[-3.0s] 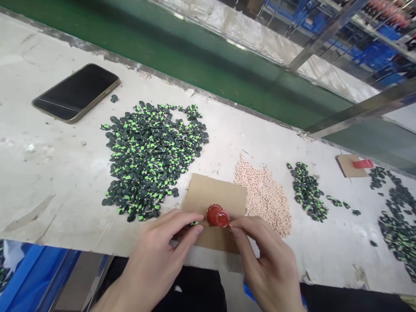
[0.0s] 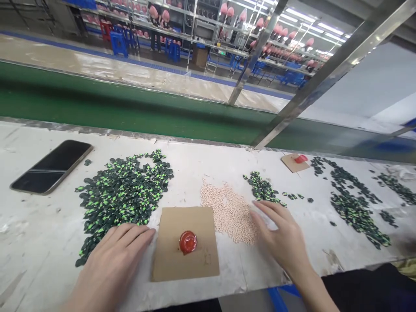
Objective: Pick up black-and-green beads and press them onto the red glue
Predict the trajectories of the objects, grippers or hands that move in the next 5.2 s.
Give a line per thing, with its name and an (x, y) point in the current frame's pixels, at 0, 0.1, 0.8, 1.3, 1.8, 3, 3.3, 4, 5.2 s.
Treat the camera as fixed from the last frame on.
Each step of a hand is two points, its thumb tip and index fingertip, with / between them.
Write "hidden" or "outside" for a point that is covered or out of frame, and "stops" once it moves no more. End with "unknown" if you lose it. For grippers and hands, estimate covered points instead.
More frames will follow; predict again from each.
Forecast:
black-and-green bead: hidden hidden (151, 247) (173, 262) (195, 277) (172, 258) (192, 267) (196, 277) hidden
tiny pale pink piece: hidden hidden hidden hidden hidden (202, 253) (208, 262) hidden hidden
left hand: (132, 244)/(152, 236) (133, 240)/(151, 233) (160, 246)/(160, 244) (204, 267)/(220, 261) (208, 277)/(213, 291) (172, 260)/(179, 253) (191, 263)/(194, 265) (199, 271)/(196, 274) (162, 297)/(176, 276)
right hand: (253, 211)/(250, 206) (240, 210)/(237, 205) (238, 213)/(233, 211) (217, 258)/(214, 243) unknown

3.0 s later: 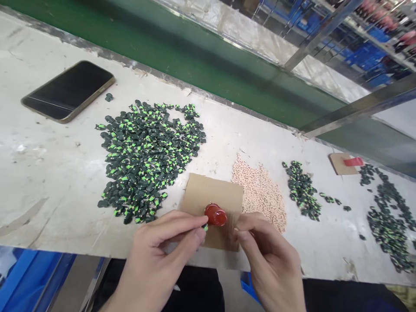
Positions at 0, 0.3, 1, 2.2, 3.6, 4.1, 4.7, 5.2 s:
black-and-green bead: (205, 228) (235, 246) (239, 258) hidden hidden hidden hidden hidden
black-and-green bead: hidden hidden hidden hidden (239, 277) (216, 250) (197, 227) (196, 221)
tiny pale pink piece: (235, 230) (252, 246) hidden hidden hidden hidden hidden hidden
tiny pale pink piece: hidden hidden hidden hidden (269, 272) (241, 273) (233, 225) (225, 224)
left hand: (204, 229)/(214, 225) (236, 243)/(236, 244) (248, 256)/(240, 255) (202, 271)/(210, 247) (264, 290)/(263, 288) (247, 276)/(245, 283) (198, 231)/(213, 224) (192, 224)/(203, 221)
right hand: (239, 227)/(235, 234) (251, 243)/(249, 254) (241, 252)/(242, 264) unknown

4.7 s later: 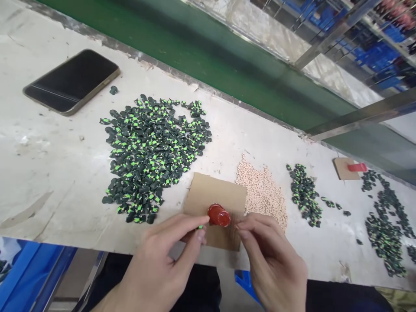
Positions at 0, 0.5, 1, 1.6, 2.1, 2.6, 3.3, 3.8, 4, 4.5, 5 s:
black-and-green bead: (201, 227) (200, 221) (243, 249) (245, 259) (251, 255) (274, 222) hidden hidden hidden hidden hidden
tiny pale pink piece: (236, 226) (228, 225) (257, 254) (255, 251) (253, 248) hidden hidden hidden hidden hidden hidden
tiny pale pink piece: hidden hidden hidden hidden hidden hidden hidden hidden (305, 234) (274, 257) (240, 257)
left hand: (202, 232)/(218, 225) (196, 224)/(207, 221) (240, 249)/(244, 249) (246, 256)/(246, 256) (268, 258)/(247, 256) (210, 205)/(215, 190) (167, 159)/(174, 154) (208, 200)/(212, 188) (269, 239)/(293, 249) (262, 252)/(273, 271) (237, 252)/(239, 258)
right hand: (244, 228)/(238, 232) (237, 225)/(229, 228) (256, 248)/(256, 256) (244, 252)/(247, 262) (239, 254)/(263, 251) (289, 222)/(290, 221) (276, 200)/(268, 194) (289, 203)/(281, 202) (311, 233)/(288, 228) (275, 256)/(268, 257) (246, 250)/(246, 263)

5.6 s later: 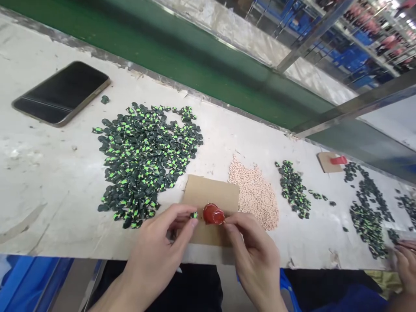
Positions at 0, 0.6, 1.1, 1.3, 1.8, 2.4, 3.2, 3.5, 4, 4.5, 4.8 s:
black-and-green bead: (194, 216) (227, 234) (239, 247) (240, 252) (270, 216) hidden hidden hidden hidden hidden hidden
black-and-green bead: hidden hidden hidden hidden hidden hidden (209, 197) (245, 234) hidden hidden hidden
tiny pale pink piece: (224, 223) (246, 240) (244, 246) hidden hidden hidden hidden hidden hidden hidden hidden
tiny pale pink piece: hidden hidden hidden hidden hidden hidden hidden (283, 241) (255, 246) (244, 250) (241, 243)
left hand: (191, 219)/(199, 216) (224, 237)/(229, 233) (237, 245)/(238, 243) (241, 248)/(240, 247) (213, 189)/(214, 178) (179, 134)/(181, 141) (215, 197)/(210, 191) (245, 237)/(263, 241) (240, 240)/(253, 258) (246, 251)/(243, 267) (230, 242)/(229, 251)
right hand: (228, 222)/(222, 226) (245, 235)/(243, 243) (243, 243)/(245, 251) (240, 245)/(239, 255) (287, 212)/(280, 211) (267, 192)/(261, 187) (272, 199)/(266, 201) (286, 244)/(278, 241) (243, 261)/(256, 251) (239, 245)/(241, 254) (240, 236)/(238, 246)

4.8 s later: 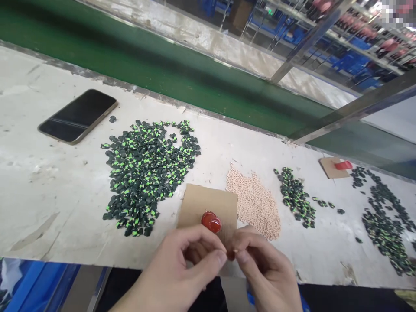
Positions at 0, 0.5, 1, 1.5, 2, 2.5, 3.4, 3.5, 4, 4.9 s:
black-and-green bead: hidden (197, 227) (208, 236) (236, 252) (238, 255) hidden hidden hidden hidden hidden
tiny pale pink piece: (235, 251) (222, 230) (238, 238) (243, 252) hidden hidden hidden hidden hidden hidden
left hand: (223, 250)/(223, 258) (194, 229)/(203, 227) (204, 238)/(215, 237) (235, 252)/(238, 251) (234, 250)/(230, 251) (201, 139)/(203, 127) (137, 135)/(135, 122) (162, 131)/(163, 114) (192, 162)/(194, 157) (206, 191)/(211, 181)
right hand: (234, 244)/(233, 255) (225, 231)/(218, 233) (237, 236)/(234, 241) (242, 252)/(243, 254) (235, 248)/(234, 257) (310, 205)/(300, 206) (248, 198)/(243, 187) (246, 198)/(241, 188) (249, 195)/(238, 195) (264, 195)/(255, 197)

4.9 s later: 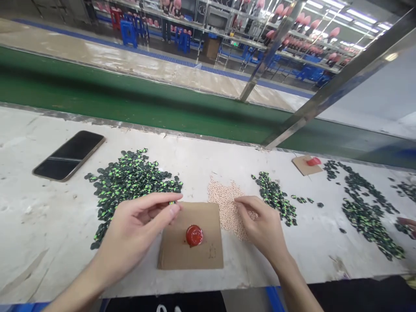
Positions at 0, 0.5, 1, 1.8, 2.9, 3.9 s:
black-and-green bead: (173, 204) hidden hidden (178, 243) (211, 263) (205, 267)
tiny pale pink piece: hidden hidden (223, 261) (205, 243) (218, 261) hidden
left hand: (177, 206)/(182, 197) (225, 245)/(239, 253) (208, 257)/(221, 269) (174, 245)/(182, 241) (208, 260)/(216, 260) (210, 263)/(208, 268)
right hand: (240, 203)/(234, 205) (236, 245)/(241, 245) (221, 257)/(223, 264) (209, 241)/(201, 247) (218, 259)/(216, 266) (210, 272)/(204, 265)

